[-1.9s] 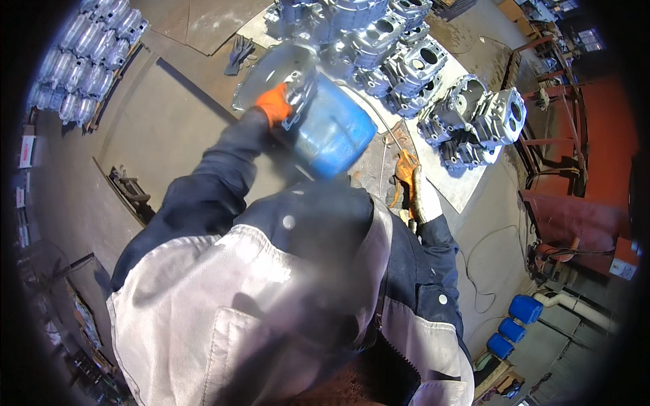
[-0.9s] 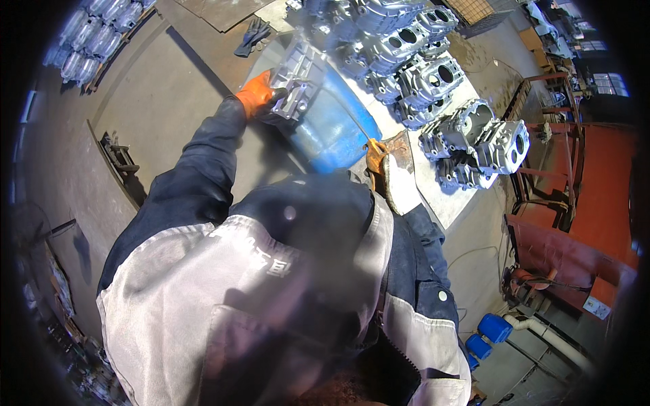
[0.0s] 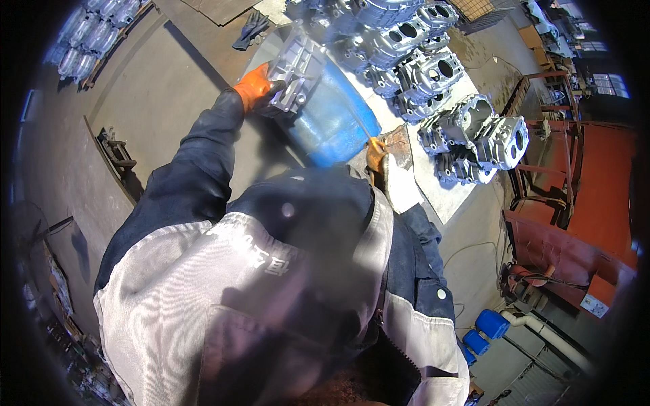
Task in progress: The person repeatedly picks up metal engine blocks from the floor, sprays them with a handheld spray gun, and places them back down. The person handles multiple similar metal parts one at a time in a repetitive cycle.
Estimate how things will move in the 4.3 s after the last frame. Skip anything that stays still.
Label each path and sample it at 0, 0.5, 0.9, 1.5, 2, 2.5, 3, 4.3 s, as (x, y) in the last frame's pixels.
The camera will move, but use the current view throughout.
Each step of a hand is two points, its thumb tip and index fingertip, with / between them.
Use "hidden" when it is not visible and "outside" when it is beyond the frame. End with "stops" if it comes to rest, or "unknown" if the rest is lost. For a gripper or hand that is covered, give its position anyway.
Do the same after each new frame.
silver metal engine block: (287, 73) (295, 75) (301, 80) (266, 120) (191, 284) (191, 324) (176, 336) hidden
orange spray gun with long nozzle: (376, 150) (431, 168) (407, 178) (428, 208) (313, 178) (203, 206) (175, 219) (339, 257)
left hand: (282, 85)/(280, 66) (291, 100)/(292, 76) (296, 135)/(304, 112) (290, 123)/(292, 110) (199, 265)/(199, 268) (188, 336)/(190, 336) (169, 331)/(173, 333) (223, 171)/(212, 141)
right hand: (387, 157)/(377, 152) (444, 168)/(423, 159) (419, 178)/(400, 179) (445, 213)/(422, 200) (319, 168)/(307, 174) (194, 193)/(202, 199) (165, 216)/(180, 217) (341, 270)/(329, 251)

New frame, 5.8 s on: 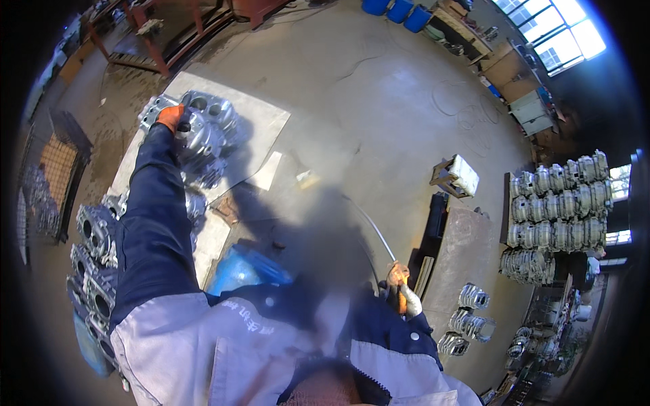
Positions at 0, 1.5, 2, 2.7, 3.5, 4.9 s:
silver metal engine block: (205, 126) (249, 314) (253, 302) (260, 304) (258, 304) (271, 292)
orange spray gun with long nozzle: (398, 276) (312, 197) (329, 208) (326, 209) (334, 209) (332, 215)
left hand: (182, 112)/(180, 113) (246, 298)/(230, 302) (247, 302)/(225, 307) (255, 306)/(234, 310) (254, 307)/(236, 311) (278, 330)/(254, 318)
right hand: (404, 287)/(389, 286) (317, 188)/(311, 201) (333, 200)/(333, 213) (330, 199)/(325, 213) (337, 200)/(330, 216) (328, 203)/(321, 215)

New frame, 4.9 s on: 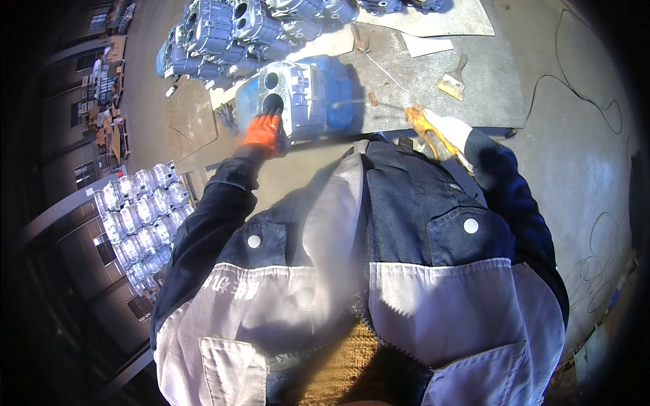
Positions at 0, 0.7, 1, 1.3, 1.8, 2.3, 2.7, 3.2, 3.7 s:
orange spray gun with long nozzle: (418, 120) (405, 100) (402, 100) (406, 99) (406, 100) (398, 96) (407, 99) (402, 99) (409, 109)
right hand: (425, 107)/(412, 110) (413, 92)/(398, 93) (411, 93)/(397, 95) (413, 94)/(398, 93) (415, 94)/(399, 94) (409, 90)/(397, 99) (415, 93)/(396, 95) (410, 94)/(397, 97) (418, 99)/(402, 112)

